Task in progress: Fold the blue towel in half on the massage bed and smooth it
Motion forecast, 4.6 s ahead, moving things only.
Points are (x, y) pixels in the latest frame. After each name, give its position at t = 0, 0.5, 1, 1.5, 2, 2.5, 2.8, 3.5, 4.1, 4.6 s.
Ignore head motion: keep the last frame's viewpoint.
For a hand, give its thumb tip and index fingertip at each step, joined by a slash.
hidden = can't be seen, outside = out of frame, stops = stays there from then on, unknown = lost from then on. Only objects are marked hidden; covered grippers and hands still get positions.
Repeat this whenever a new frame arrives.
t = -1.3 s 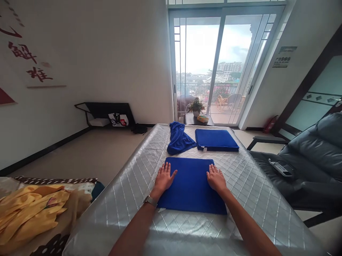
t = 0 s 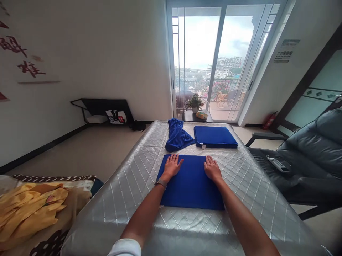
left hand: (183, 160)/(179, 155) (176, 160)/(171, 154) (179, 159)/(172, 154) (210, 164)/(207, 157) (176, 159)/(171, 154) (177, 159)/(171, 154) (178, 158)/(171, 153) (185, 167)/(181, 160) (176, 166)/(170, 159) (211, 180)/(209, 169)

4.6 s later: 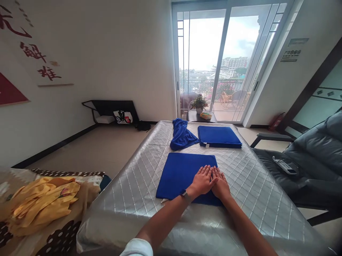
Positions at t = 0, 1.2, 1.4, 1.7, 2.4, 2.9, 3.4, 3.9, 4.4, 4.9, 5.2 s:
left hand: (215, 178)/(212, 168) (178, 177)/(170, 168) (194, 182)/(188, 170) (210, 195)/(208, 180) (174, 194)/(167, 177) (173, 190)/(167, 177) (214, 183)/(212, 170) (176, 174)/(171, 165) (177, 174)/(172, 164) (193, 173)/(188, 164) (214, 170)/(211, 162)
right hand: (211, 178)/(211, 169) (210, 192)/(212, 180) (210, 191)/(212, 180) (210, 192)/(212, 181) (211, 193)/(212, 181) (208, 178)/(210, 169) (210, 180)/(209, 171) (209, 178)/(210, 169) (208, 169)/(211, 162) (208, 169)/(211, 162) (211, 171)/(210, 163)

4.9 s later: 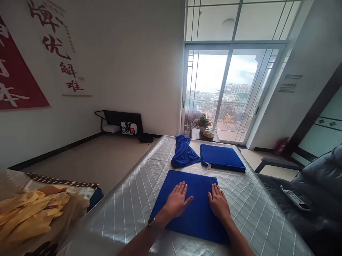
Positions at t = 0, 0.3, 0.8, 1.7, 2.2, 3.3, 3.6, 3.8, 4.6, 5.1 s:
left hand: (192, 196)/(187, 185) (216, 195)/(213, 185) (178, 186)/(173, 177) unknown
right hand: (209, 193)/(212, 185) (212, 196)/(212, 186) (210, 193)/(213, 185) (209, 184)/(211, 178) (209, 184)/(211, 177) (209, 187)/(211, 180) (209, 194)/(212, 185) (210, 194)/(211, 186) (208, 188)/(211, 182) (208, 184)/(211, 178)

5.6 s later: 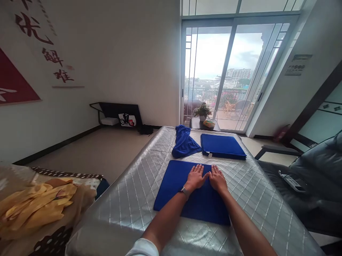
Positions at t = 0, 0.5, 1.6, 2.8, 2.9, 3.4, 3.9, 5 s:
left hand: (208, 173)/(204, 166) (180, 171)/(174, 164) (181, 187)/(178, 176) (191, 204)/(190, 188) (178, 202)/(177, 187) (171, 204)/(169, 188) (168, 205)/(169, 206) (179, 202)/(176, 187)
right hand: (210, 173)/(212, 166) (211, 174)/(212, 165) (211, 188)/(214, 179) (214, 209)/(215, 196) (214, 209)/(216, 196) (215, 209)/(217, 196) (222, 219)/(218, 213) (215, 213)/(217, 199)

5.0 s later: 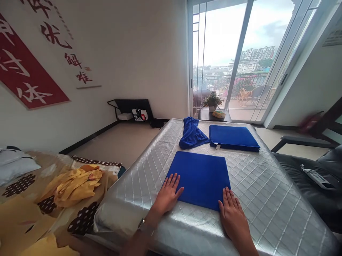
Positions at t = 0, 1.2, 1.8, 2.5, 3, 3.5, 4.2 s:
left hand: (185, 190)/(182, 176) (221, 190)/(219, 176) (180, 182)/(175, 169) (220, 179)/(216, 168) (187, 168)/(181, 160) (186, 169)/(180, 160) (222, 168)/(219, 159)
right hand: (220, 203)/(223, 190) (219, 188)/(220, 177) (218, 184)/(221, 175) (218, 175)/(220, 167) (217, 174)/(221, 167) (216, 164)/(220, 158) (217, 167)/(219, 159)

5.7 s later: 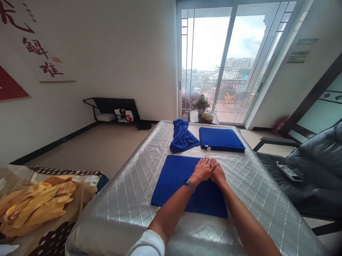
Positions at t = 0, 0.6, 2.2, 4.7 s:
left hand: (214, 166)/(210, 159) (178, 161)/(172, 155) (181, 169)/(176, 160) (207, 191)/(204, 184)
right hand: (210, 167)/(210, 160) (208, 165)/(210, 159) (208, 171)/(211, 164) (184, 184)/(183, 179)

